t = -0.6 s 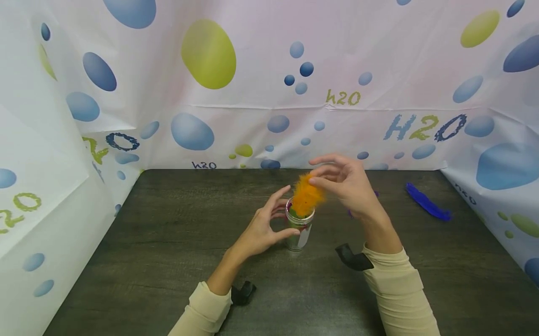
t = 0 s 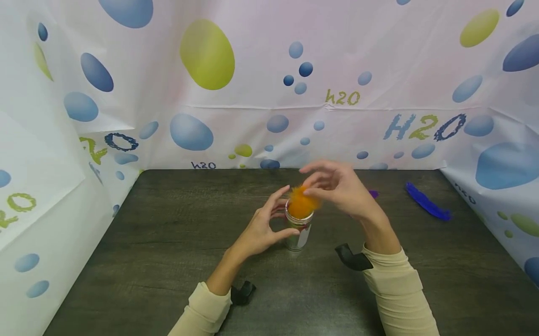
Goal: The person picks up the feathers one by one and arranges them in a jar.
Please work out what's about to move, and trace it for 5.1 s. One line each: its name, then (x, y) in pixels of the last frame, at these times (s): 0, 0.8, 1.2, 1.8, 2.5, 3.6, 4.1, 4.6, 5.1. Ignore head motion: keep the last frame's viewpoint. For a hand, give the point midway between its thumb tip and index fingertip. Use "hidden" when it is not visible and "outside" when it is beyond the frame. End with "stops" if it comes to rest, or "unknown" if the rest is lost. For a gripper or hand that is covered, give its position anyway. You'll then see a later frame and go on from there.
fluffy orange feather: (302, 203) (299, 212) stops
right hand: (303, 184) (298, 195) (304, 189) (332, 170) (351, 168) (364, 179) (371, 182) (373, 186) (369, 187)

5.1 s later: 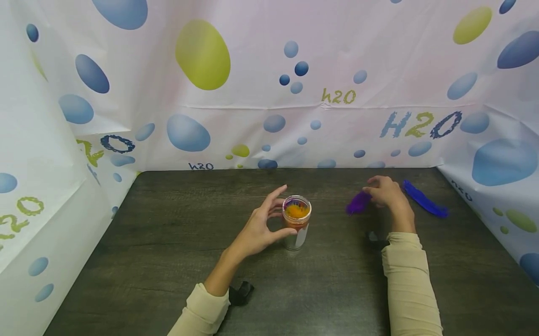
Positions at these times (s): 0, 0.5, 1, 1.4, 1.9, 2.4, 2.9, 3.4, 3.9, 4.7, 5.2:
purple feather: (360, 202) (356, 202) (361, 196) (362, 184) (360, 178) (355, 178) (340, 172) (335, 177) (341, 193) stops
right hand: (367, 185) (366, 184) (361, 176) (358, 170) (359, 166) (357, 168) (353, 162) (352, 162) (348, 161) (357, 150) (361, 145)

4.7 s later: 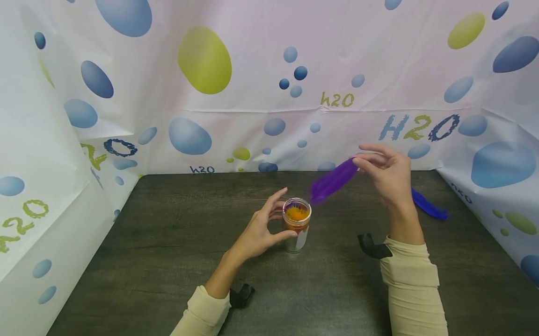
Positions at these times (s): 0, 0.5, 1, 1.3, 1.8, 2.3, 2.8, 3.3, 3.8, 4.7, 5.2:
purple feather: (334, 181) (333, 179) (325, 178) (323, 183) (319, 188) (317, 188) (306, 198) (299, 208) (298, 208) (299, 216) (299, 216)
right hand: (356, 152) (359, 147) (351, 146) (348, 147) (340, 153) (335, 154) (319, 167) (303, 181) (302, 183) (302, 184) (328, 171)

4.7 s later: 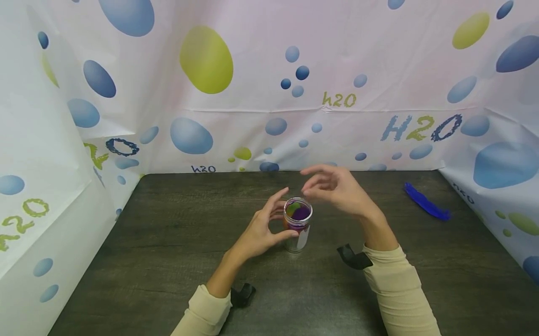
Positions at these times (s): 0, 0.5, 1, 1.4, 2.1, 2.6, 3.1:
right hand: (304, 184) (330, 171) (364, 163) (370, 166) (379, 169) (382, 171) (387, 177)

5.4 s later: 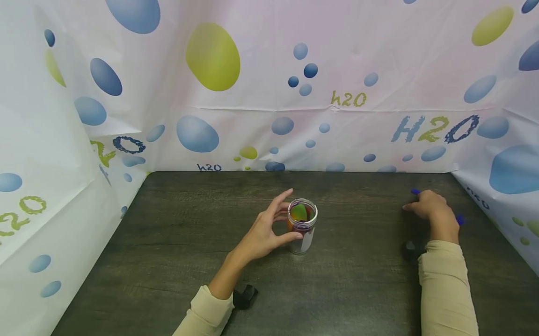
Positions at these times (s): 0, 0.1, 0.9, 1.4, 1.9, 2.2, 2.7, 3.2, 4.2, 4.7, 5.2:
blue feather: (438, 208) (438, 208) (414, 191) (391, 186) (388, 183) (377, 178) (364, 172) (358, 170) (359, 190) (358, 193) (353, 192)

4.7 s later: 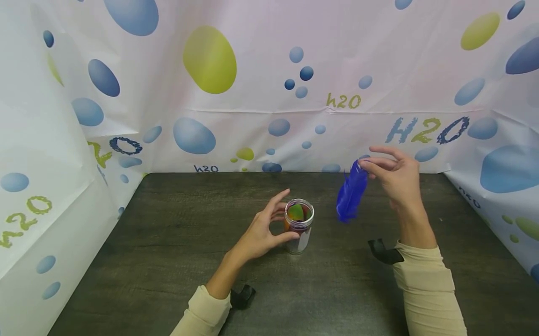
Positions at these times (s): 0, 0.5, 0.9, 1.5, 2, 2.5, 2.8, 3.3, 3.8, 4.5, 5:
blue feather: (352, 191) (346, 190) (331, 186) (316, 190) (306, 199) (309, 197) (305, 200) (313, 196) (304, 205) (301, 214) (301, 219)
right hand: (365, 155) (363, 151) (353, 150) (334, 154) (321, 168) (324, 166) (321, 170) (325, 163) (312, 174) (304, 191) (305, 196)

